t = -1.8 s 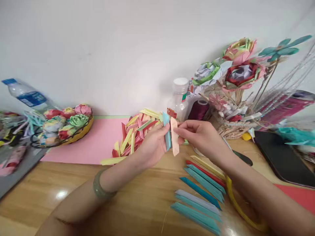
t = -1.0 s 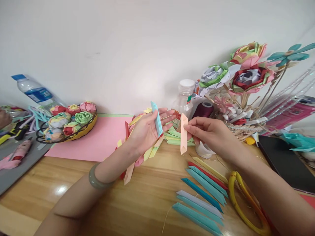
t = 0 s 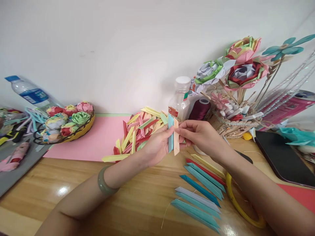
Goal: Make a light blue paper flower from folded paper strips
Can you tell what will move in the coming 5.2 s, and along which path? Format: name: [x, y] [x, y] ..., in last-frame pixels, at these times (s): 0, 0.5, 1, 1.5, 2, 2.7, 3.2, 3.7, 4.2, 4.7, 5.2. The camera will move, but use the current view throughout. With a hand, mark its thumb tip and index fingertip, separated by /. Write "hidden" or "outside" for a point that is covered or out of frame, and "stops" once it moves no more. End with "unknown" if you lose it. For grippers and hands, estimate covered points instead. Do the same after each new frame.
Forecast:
light blue folded paper strip: [171, 133] [171, 132] [173, 134] [174, 137] [175, 137] [204, 157] [220, 167] [223, 175] [170, 154] [165, 152] [162, 154]
light blue folded paper strip: [207, 176] [207, 176] [207, 176] [207, 176] [207, 176] [207, 176] [207, 176] [207, 176] [207, 176] [202, 175] [212, 152]
left hand: [176, 127]/[180, 127] [177, 126]/[180, 130] [180, 127]/[184, 129] [183, 129]/[187, 131] [185, 135]/[187, 145] [193, 158]/[178, 169] [217, 170]/[201, 172] [202, 171]/[206, 175] [160, 155]/[159, 154] [156, 155]/[156, 150] [191, 169]/[197, 166]
right hand: [173, 131]/[176, 136] [175, 128]/[180, 135] [173, 130]/[176, 134] [177, 131]/[177, 137] [182, 130]/[181, 118] [215, 158]/[213, 162] [237, 177]/[227, 173] [250, 188]/[232, 180] [221, 178]/[220, 183] [212, 186]/[211, 187] [217, 162]/[217, 161]

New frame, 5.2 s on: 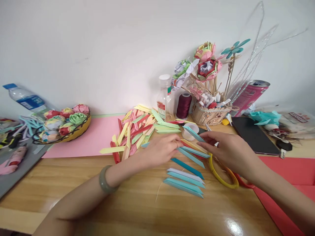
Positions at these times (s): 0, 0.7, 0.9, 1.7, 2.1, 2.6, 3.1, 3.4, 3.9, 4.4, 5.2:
bunch of light blue and lavender paper strips: [185, 182] [185, 182] [185, 182] [185, 182] [181, 177] [180, 171] [176, 172] [176, 172] [177, 169] [179, 166] [183, 160]
dark teal folded paper strip: [188, 168] [188, 168] [188, 168] [188, 161] [182, 158] [182, 158] [182, 158] [182, 158] [182, 158] [182, 158] hidden
light blue folded paper strip: [194, 134] [189, 139] [189, 143] stops
left hand: [178, 150]/[184, 147] [183, 146]/[182, 143] [180, 155]/[180, 155] [178, 176]/[177, 163] [175, 180]/[173, 175] [170, 171]/[171, 172] [179, 178]/[184, 175] [179, 177]/[186, 169] [180, 174]/[181, 167] [181, 170]/[177, 155] [185, 161]/[181, 151]
right hand: [197, 140]/[198, 141] [195, 145]/[194, 145] [195, 151]/[190, 145] [192, 165]/[190, 159] [188, 180]/[188, 181] [192, 175]/[188, 176] [194, 178]/[180, 169] [192, 170]/[180, 166] [192, 170]/[182, 168] [190, 173]/[182, 168] [195, 162]/[192, 164]

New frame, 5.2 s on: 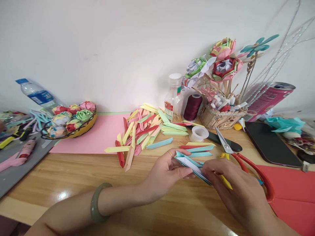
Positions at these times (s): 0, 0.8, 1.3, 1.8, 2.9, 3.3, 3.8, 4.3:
bunch of light blue and lavender paper strips: [192, 167] [190, 153] [185, 148] [188, 150] [193, 156] [193, 153] [190, 153] [188, 150]
left hand: [196, 170]/[190, 157] [193, 158]/[192, 154] [191, 152]/[193, 150] [192, 149]/[193, 149] [197, 156]/[197, 150] [192, 151]/[189, 148] [192, 153]/[193, 146] [186, 143]/[186, 143]
right hand: [207, 170]/[202, 172] [200, 156]/[196, 159] [195, 151]/[192, 154] [194, 153]/[193, 156] [196, 155]/[192, 157] [197, 153]/[197, 156] [196, 155]/[190, 159] [197, 157]/[187, 140]

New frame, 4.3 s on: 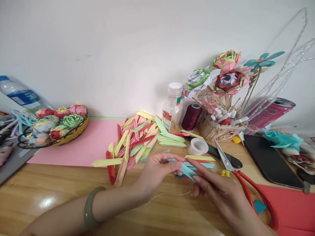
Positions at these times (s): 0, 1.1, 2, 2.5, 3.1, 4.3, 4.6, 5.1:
light blue folded paper strip: [146, 159] [146, 159] [146, 159] [146, 159] [146, 159] [146, 159] [146, 159] [163, 158]
bunch of light blue and lavender paper strips: [187, 170] [184, 190] [179, 190] [187, 219] [179, 194] [178, 193] [165, 190] [157, 192]
left hand: [185, 162]/[185, 160] [186, 168]/[192, 180] [195, 181]/[188, 191] [209, 228]/outside [193, 173]/[191, 184] [200, 215]/[198, 206] [158, 155]/[163, 151] [158, 157]/[157, 160]
right hand: [197, 177]/[185, 157] [183, 229]/[183, 161] [197, 176]/[185, 157] [193, 219]/[193, 223] [179, 210]/[183, 157] [203, 195]/[186, 185] [194, 190]/[180, 183] [178, 188]/[170, 183]

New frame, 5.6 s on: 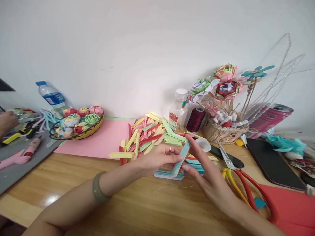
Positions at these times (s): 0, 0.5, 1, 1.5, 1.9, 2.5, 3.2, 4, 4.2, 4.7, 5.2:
light blue folded paper strip: [180, 159] [173, 154] [165, 158] [162, 160] [166, 169] [165, 169] [168, 164] [172, 163] [172, 164] [174, 173] [168, 174]
peach folded paper strip: [182, 161] [174, 160] [167, 158] [166, 163] [167, 168] [167, 171] [168, 167] [172, 166] [172, 167] [174, 176] [169, 177]
bunch of light blue and lavender paper strips: [167, 175] [167, 175] [167, 175] [167, 175] [167, 175] [165, 176] [166, 170] [164, 172] [164, 173] [169, 186] [169, 186]
left hand: [187, 157]/[184, 160] [176, 156]/[176, 156] [176, 169]/[176, 161] [173, 163]/[170, 164] [161, 167]/[162, 169] [161, 182]/[161, 172] [163, 171]/[165, 166] [160, 168]/[166, 165] [162, 172]/[166, 169] [164, 181]/[168, 179] [176, 160]/[177, 165]
right hand: [185, 165]/[189, 137] [183, 168]/[175, 162] [186, 170]/[177, 161] [182, 174]/[172, 165] [180, 174]/[174, 171] [176, 180]/[172, 171] [177, 169]/[173, 171] [180, 179]/[174, 176] [179, 178]/[173, 177] [200, 174]/[202, 169] [200, 173]/[201, 177]

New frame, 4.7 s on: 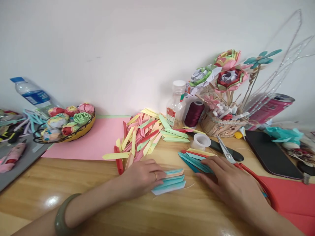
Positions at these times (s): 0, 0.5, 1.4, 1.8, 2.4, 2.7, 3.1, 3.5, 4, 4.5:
dark teal folded paper strip: [191, 165] [190, 163] [188, 137] [189, 137] [190, 146] [191, 148] [189, 146] [189, 141] [192, 143] [190, 145]
light blue folded paper strip: [195, 163] [192, 161] [185, 130] [184, 130] [187, 136] [187, 138] [186, 136] [184, 132] [185, 131] [187, 134]
light blue folded paper strip: [198, 161] [195, 159] [188, 125] [198, 120] [192, 134] [190, 132] [190, 130] [188, 129] [188, 129] [192, 133]
left hand: [164, 181]/[167, 177] [176, 158]/[177, 163] [192, 134]/[193, 133] [193, 134]/[194, 133] [195, 140]/[197, 140] [194, 139]/[196, 140] [193, 138]/[195, 138] [192, 136]/[192, 135] [195, 137]/[195, 137] [193, 138]/[195, 136]
right hand: [200, 170]/[203, 164] [201, 169]/[201, 173] [193, 136]/[189, 135] [202, 130]/[201, 130] [194, 134]/[188, 136] [196, 134]/[191, 131] [191, 136]/[184, 132] [194, 135]/[185, 128] [193, 136]/[188, 130] [193, 134]/[190, 128]

